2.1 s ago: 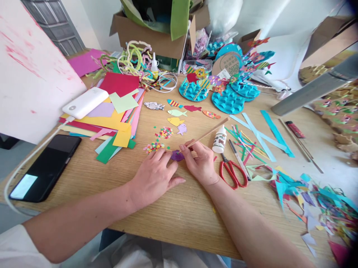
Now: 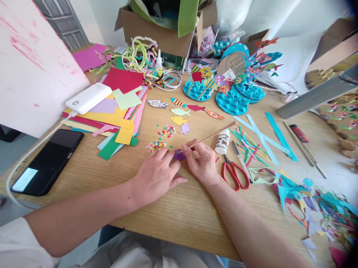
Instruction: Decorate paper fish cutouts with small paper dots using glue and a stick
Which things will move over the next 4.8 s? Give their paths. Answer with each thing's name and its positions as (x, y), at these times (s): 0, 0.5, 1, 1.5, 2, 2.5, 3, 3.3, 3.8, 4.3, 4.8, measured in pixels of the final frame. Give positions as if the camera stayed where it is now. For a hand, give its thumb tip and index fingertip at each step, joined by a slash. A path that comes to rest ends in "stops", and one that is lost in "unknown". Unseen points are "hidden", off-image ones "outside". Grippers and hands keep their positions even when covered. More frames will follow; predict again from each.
thin wooden stick: (208, 138) (207, 138) (207, 138) (208, 137) (207, 136) (206, 135) (205, 135) (204, 135) (211, 132) (219, 132) (225, 131)
left hand: (185, 180)/(177, 165) (185, 179)/(177, 165) (185, 180)/(177, 165) (184, 180)/(177, 165) (185, 179)/(177, 165) (174, 157)/(175, 154) (167, 154)/(177, 153) (169, 155)/(179, 152) (170, 155)/(177, 154) (169, 154)/(176, 152) (174, 170)/(179, 164)
right hand: (184, 148)/(184, 153) (184, 147)/(184, 152) (184, 148)/(184, 152) (184, 148)/(185, 153) (184, 147)/(184, 152) (184, 147)/(185, 153) (185, 147)/(185, 153) (185, 146)/(185, 152) (187, 144)/(188, 151) (194, 140)/(193, 147) (196, 138)/(194, 140)

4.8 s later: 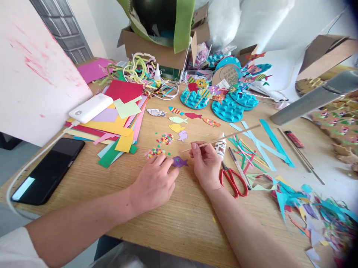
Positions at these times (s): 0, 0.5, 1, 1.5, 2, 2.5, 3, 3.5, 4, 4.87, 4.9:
thin wooden stick: (220, 138) (225, 148) (209, 123) (197, 125) (202, 126) (196, 124) (193, 125) (201, 127) (225, 130) (217, 147) (217, 147)
right hand: (193, 145)/(191, 148) (194, 142)/(191, 141) (184, 131)/(182, 134) (180, 133)/(179, 137) (183, 133)/(180, 137) (180, 133)/(178, 137) (179, 134)/(176, 138) (182, 133)/(180, 137) (195, 136)/(193, 140) (194, 152)/(191, 156) (194, 152)/(191, 156)

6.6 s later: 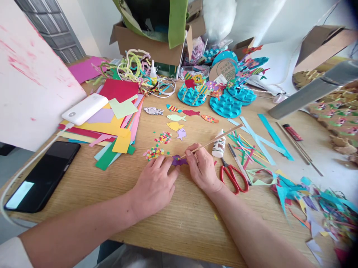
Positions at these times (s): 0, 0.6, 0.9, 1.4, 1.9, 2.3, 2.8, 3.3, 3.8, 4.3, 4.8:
thin wooden stick: (210, 142) (210, 141) (210, 141) (208, 142) (209, 142) (209, 141) (209, 141) (219, 145) (220, 139) (195, 123) (190, 125)
right hand: (188, 152)/(187, 158) (188, 151)/(187, 158) (188, 151)/(186, 158) (187, 151)/(186, 157) (187, 152)/(187, 158) (187, 152)/(187, 158) (187, 151)/(186, 157) (191, 151)/(189, 156) (189, 142)/(187, 144) (177, 131)/(175, 138) (174, 133)/(173, 139)

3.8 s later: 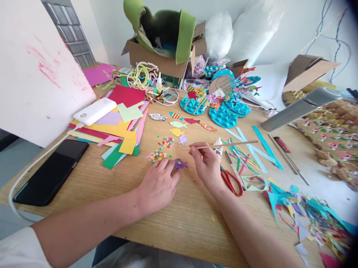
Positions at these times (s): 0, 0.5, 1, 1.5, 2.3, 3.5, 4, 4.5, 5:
thin wooden stick: (219, 146) (197, 131) (193, 132) (202, 129) (210, 130) (211, 132) (210, 132) (198, 132) (173, 149)
right hand: (192, 147)/(189, 149) (180, 136)/(179, 143) (178, 138)/(177, 144) (184, 135)/(182, 142) (192, 134)/(187, 139) (193, 135)/(189, 143) (189, 136)/(186, 141) (181, 136)/(178, 142) (175, 143)/(166, 138)

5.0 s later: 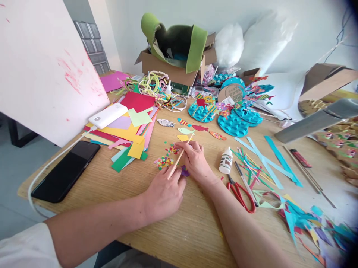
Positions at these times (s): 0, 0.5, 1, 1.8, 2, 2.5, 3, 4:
thin wooden stick: (181, 156) (203, 140) (188, 135) (202, 133) (199, 132) (217, 133) (220, 155) (188, 128)
right hand: (182, 150)/(174, 145) (184, 143)/(177, 148) (174, 142)/(171, 149) (181, 139)/(177, 147) (179, 138)/(175, 145) (195, 139)/(192, 149) (199, 159)/(196, 167) (176, 139)/(175, 146)

